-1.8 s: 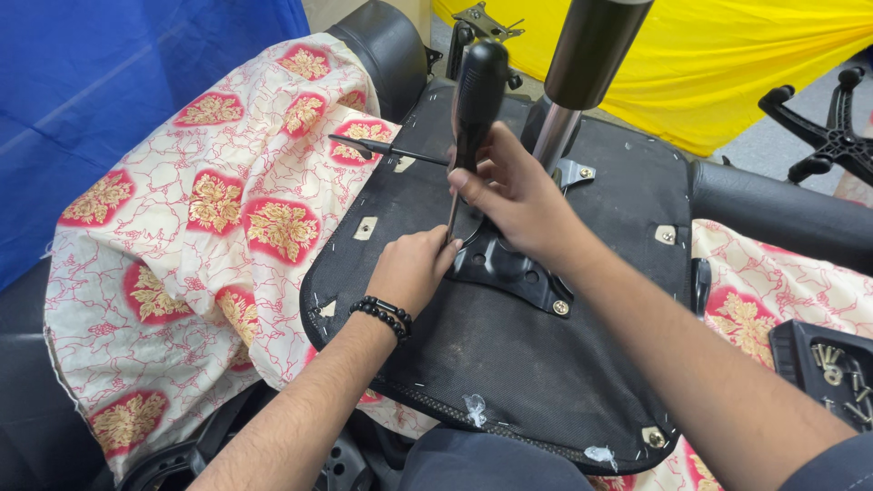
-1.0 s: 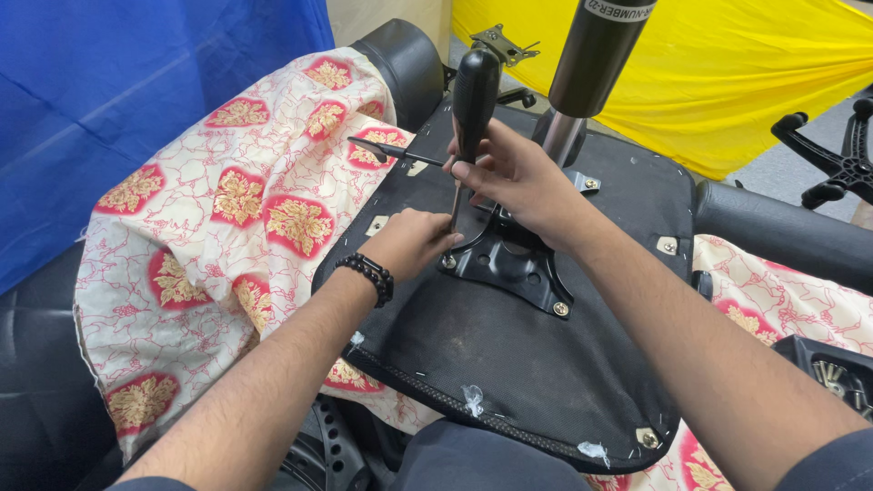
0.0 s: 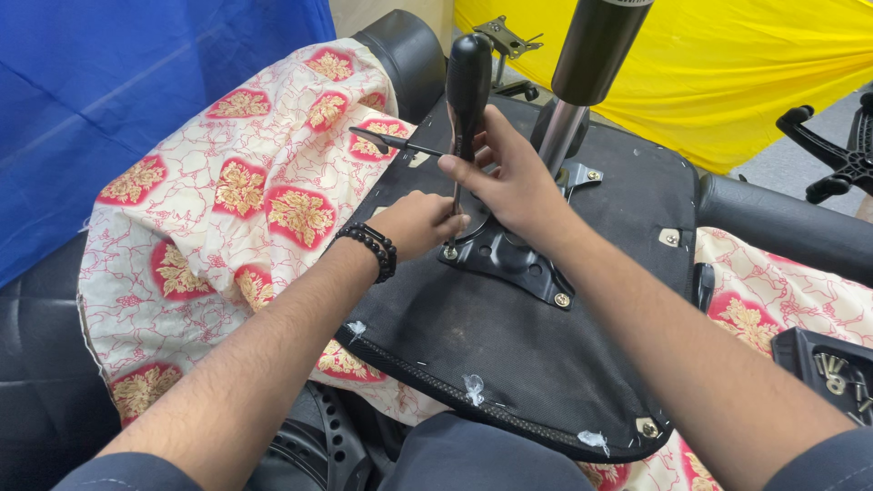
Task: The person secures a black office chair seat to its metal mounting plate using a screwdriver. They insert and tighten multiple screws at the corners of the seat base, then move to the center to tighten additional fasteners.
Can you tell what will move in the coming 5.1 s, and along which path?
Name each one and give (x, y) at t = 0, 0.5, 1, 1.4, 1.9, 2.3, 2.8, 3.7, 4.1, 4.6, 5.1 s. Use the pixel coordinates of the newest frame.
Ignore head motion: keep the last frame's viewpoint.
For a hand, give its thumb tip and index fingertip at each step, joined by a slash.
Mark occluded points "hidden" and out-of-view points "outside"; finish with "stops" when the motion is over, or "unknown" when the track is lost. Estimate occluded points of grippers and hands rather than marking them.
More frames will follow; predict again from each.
long black-handled screwdriver: (464, 136) (472, 140) (483, 138) (483, 137) (486, 135) (482, 135) (494, 132) (487, 131) (480, 132) stops
right hand: (439, 162)/(449, 122) (445, 168)/(460, 126) (454, 161)/(475, 115) (459, 160)/(465, 122) (463, 161)/(471, 117) (466, 163)/(472, 139) (467, 150)/(483, 121) (456, 152)/(478, 117) (459, 159)/(471, 128) (460, 153)/(476, 114) (456, 163)/(472, 127)

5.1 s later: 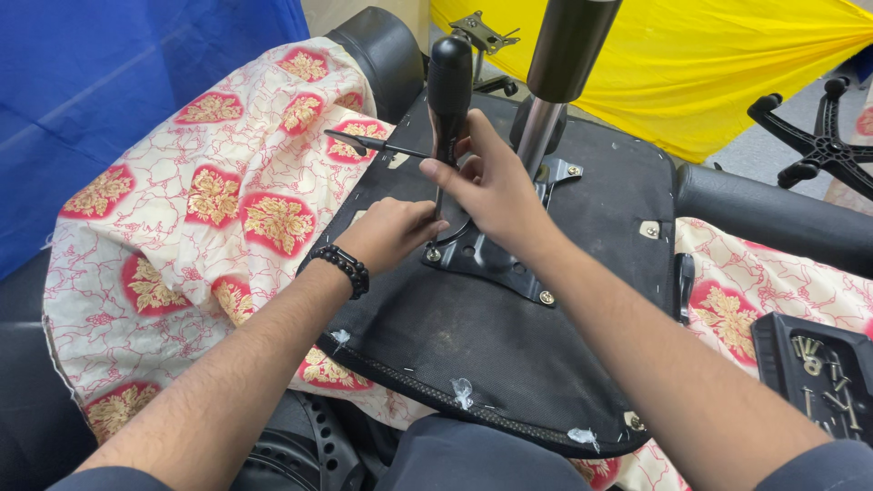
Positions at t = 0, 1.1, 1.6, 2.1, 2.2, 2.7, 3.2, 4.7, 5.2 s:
long black-handled screwdriver: (445, 136) (442, 141) (442, 142) (444, 140) (439, 144) (456, 142) (458, 152) (485, 145) (469, 137)
left hand: (446, 225)/(424, 228) (449, 224)/(433, 230) (446, 230)/(438, 230) (449, 223)/(436, 223) (449, 227)/(438, 226) (446, 225)/(429, 228) (449, 229)/(434, 234) (464, 226)/(447, 227) (462, 220)/(446, 225)
right hand: (425, 168)/(440, 130) (428, 161)/(444, 132) (414, 176)/(434, 130) (426, 168)/(427, 131) (427, 172)/(421, 134) (443, 170)/(445, 142) (432, 179)/(445, 142) (436, 153)/(473, 120) (426, 159)/(460, 120)

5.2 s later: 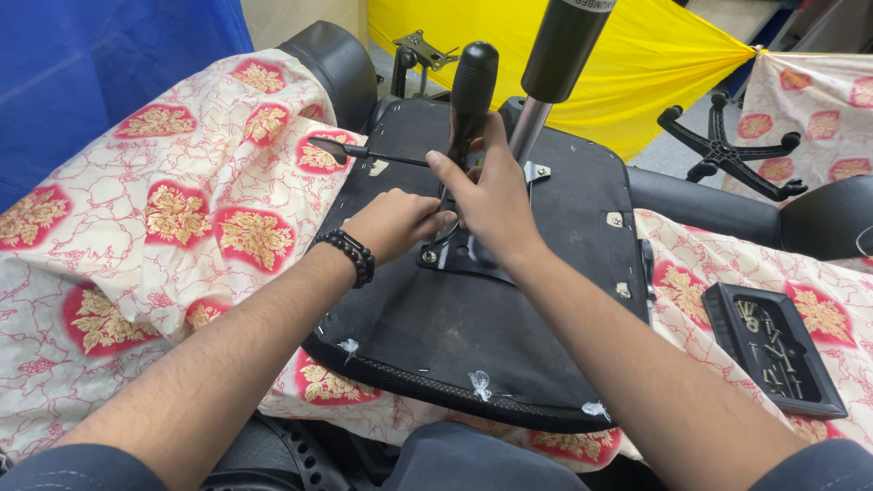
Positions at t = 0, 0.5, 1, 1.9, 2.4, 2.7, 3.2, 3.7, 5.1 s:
left hand: (453, 218)/(435, 225) (454, 217)/(439, 221) (457, 213)/(438, 223) (451, 221)/(435, 219) (454, 220)/(436, 222) (452, 218)/(443, 224) (452, 221)/(444, 227) (448, 226)/(440, 228) (443, 232)/(426, 241)
right hand: (431, 157)/(460, 122) (432, 152)/(461, 124) (425, 150)/(461, 116) (436, 164)/(465, 132) (434, 157)/(466, 132) (455, 165)/(441, 145) (431, 167)/(448, 136) (431, 170)/(442, 144) (445, 171)/(444, 139)

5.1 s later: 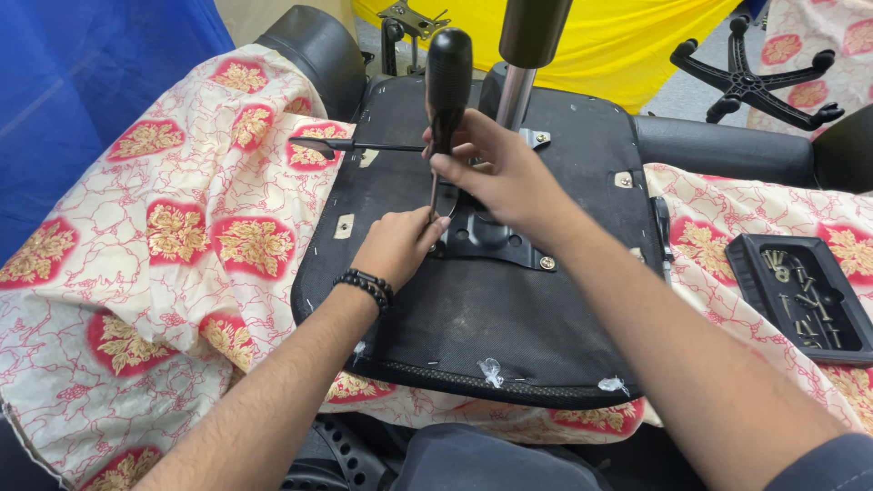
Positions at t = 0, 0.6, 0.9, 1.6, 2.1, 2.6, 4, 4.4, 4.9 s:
long black-handled screwdriver: (442, 132) (451, 125) (448, 124) (453, 138) (445, 126) (435, 130) (452, 132) (456, 141) (465, 136)
left hand: (446, 219)/(430, 230) (443, 219)/(428, 225) (443, 220)/(430, 227) (441, 224)/(428, 228) (445, 222)/(430, 229) (441, 219)/(425, 230) (454, 204)/(437, 209) stops
right hand: (432, 161)/(428, 124) (438, 152)/(450, 117) (442, 145)/(436, 112) (433, 168)/(432, 133) (435, 153)/(431, 118) (420, 158)/(422, 116) (431, 159)/(447, 110) (436, 163)/(446, 117) (439, 163)/(449, 134)

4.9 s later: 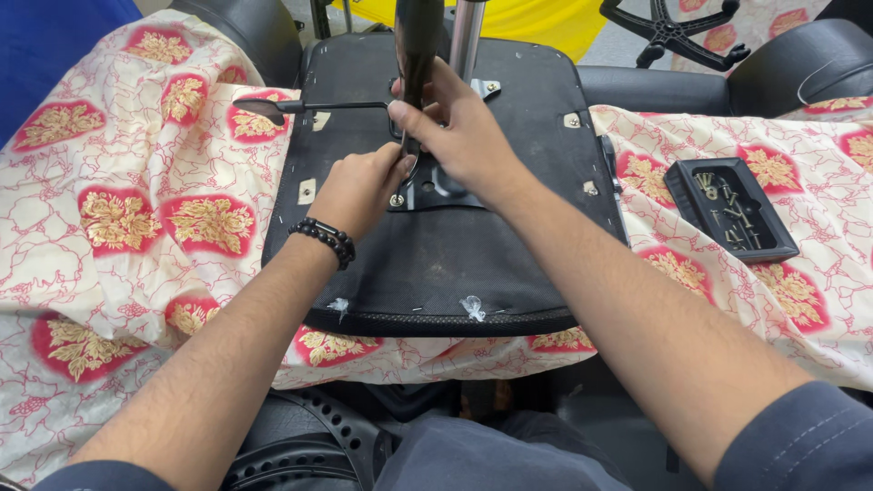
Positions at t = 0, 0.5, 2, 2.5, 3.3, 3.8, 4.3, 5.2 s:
long black-handled screwdriver: (412, 82) (442, 81) (622, 176) stops
small metal screw: hidden hidden hidden hidden (623, 190) (447, 220) (276, 275) (294, 267)
left hand: (411, 158)/(398, 165) (407, 166)/(396, 156) (641, 208)/(642, 206) (646, 212)/(645, 211) (520, 194)/(513, 193) (225, 262)/(215, 280) (265, 283)/(256, 269) (291, 273)/(285, 260)
right hand: (389, 109)/(396, 81) (415, 94)/(431, 75) (671, 169)/(666, 164) (663, 197)/(665, 183) (605, 189)/(599, 181) (447, 229)/(439, 219) (284, 269)/(282, 260) (541, 143)/(541, 145)

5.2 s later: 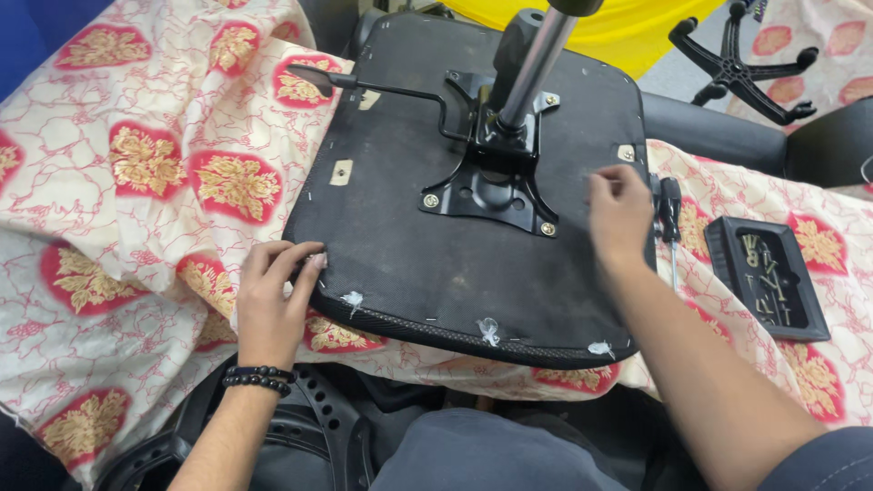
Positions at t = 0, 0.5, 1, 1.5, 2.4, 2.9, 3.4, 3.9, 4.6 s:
long black-handled screwdriver: (671, 229) (671, 229) (679, 238) (711, 229) (353, 132) (351, 148) (321, 151) (307, 156) (320, 146)
small metal screw: (322, 256) (336, 245) (341, 252) (337, 256) (303, 251) (312, 252) (311, 253) (319, 259) (312, 257)
left hand: (317, 262)/(314, 247) (322, 260)/(329, 239) (334, 264)/(338, 249) (322, 267)/(335, 253) (302, 261)/(300, 244) (307, 263)/(308, 246) (316, 260)/(308, 244) (323, 270)/(313, 244) (315, 268)/(309, 255)
right hand: (597, 178)/(595, 179) (680, 260)/(692, 258) (660, 268)/(665, 275) (679, 230)/(674, 237) (330, 165)/(325, 174) (325, 191)/(317, 193) (303, 197)/(302, 202) (292, 203)/(305, 208) (297, 186)/(303, 191)

